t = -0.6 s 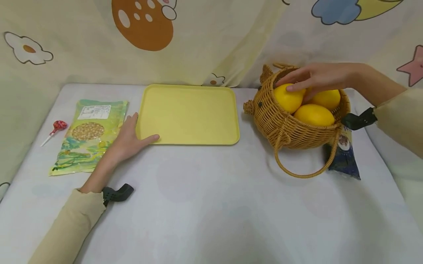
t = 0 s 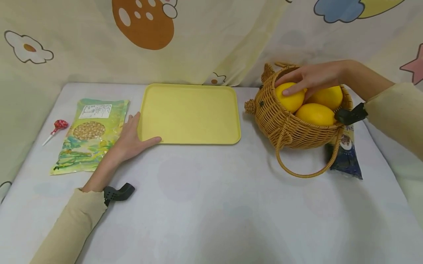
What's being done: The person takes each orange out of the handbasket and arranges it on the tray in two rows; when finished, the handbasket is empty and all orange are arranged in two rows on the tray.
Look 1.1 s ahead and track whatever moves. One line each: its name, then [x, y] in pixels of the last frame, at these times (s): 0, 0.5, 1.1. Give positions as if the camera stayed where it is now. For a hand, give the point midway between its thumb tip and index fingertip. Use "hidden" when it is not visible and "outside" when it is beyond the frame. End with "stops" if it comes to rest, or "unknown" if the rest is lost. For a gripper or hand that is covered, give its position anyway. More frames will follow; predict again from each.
yellow orange: [290, 97] [292, 94] [294, 67]
right hand: [282, 89] [283, 89] [291, 60]

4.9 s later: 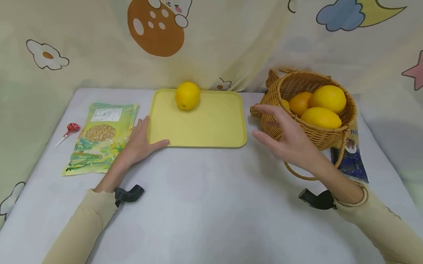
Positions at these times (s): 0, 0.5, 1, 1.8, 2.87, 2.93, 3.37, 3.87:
right hand: [257, 120] [276, 117] [296, 97] [309, 87] [316, 103] stops

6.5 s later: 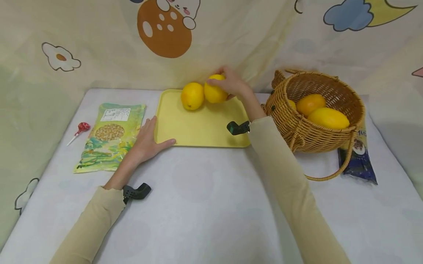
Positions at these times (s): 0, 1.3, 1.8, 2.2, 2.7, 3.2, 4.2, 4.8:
yellow orange: [216, 89] [191, 92] stops
right hand: [212, 77] [192, 88] [192, 88] [220, 102] [287, 115] [316, 87] [307, 91] [301, 104]

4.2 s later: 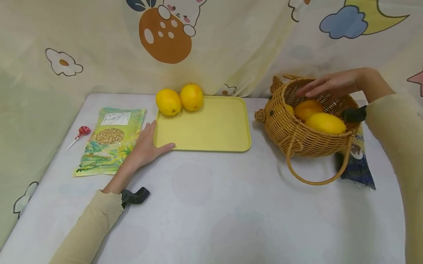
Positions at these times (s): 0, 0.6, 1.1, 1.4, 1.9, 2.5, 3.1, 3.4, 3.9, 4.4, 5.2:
yellow orange: [308, 109] [307, 111] [307, 110] [307, 109] [312, 103] [305, 73] [262, 71] [239, 76] [218, 84] [213, 94] [214, 99]
right hand: [305, 96] [299, 108] [299, 110] [299, 109] [303, 99] [302, 69] [259, 67] [236, 71] [215, 82] [212, 93] [212, 94]

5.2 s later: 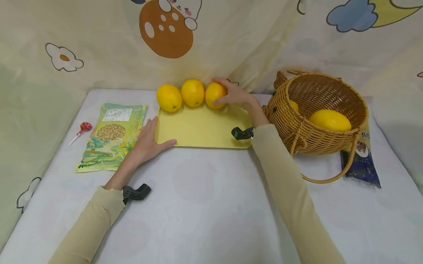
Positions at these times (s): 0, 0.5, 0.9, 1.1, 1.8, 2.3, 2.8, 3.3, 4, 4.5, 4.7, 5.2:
yellow orange: [216, 95] [216, 95] [218, 94] [218, 94] [227, 95] stops
right hand: [214, 90] [217, 88] [217, 88] [217, 87] [217, 81] [262, 103] [311, 65] [333, 38] [306, 87] [293, 96] [291, 98] [289, 99]

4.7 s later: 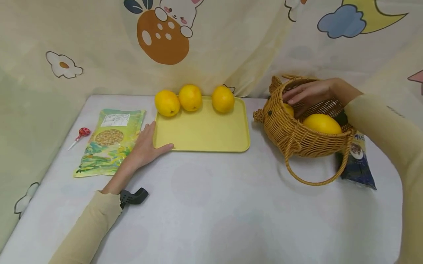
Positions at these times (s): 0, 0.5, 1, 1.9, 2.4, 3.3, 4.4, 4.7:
yellow orange: [288, 110] [288, 111] [289, 111] [289, 108] [290, 108] [299, 53] [239, 71] [236, 83]
right hand: [286, 102] [284, 103] [283, 105] [285, 102] [286, 101] [303, 42] [247, 56] [244, 68]

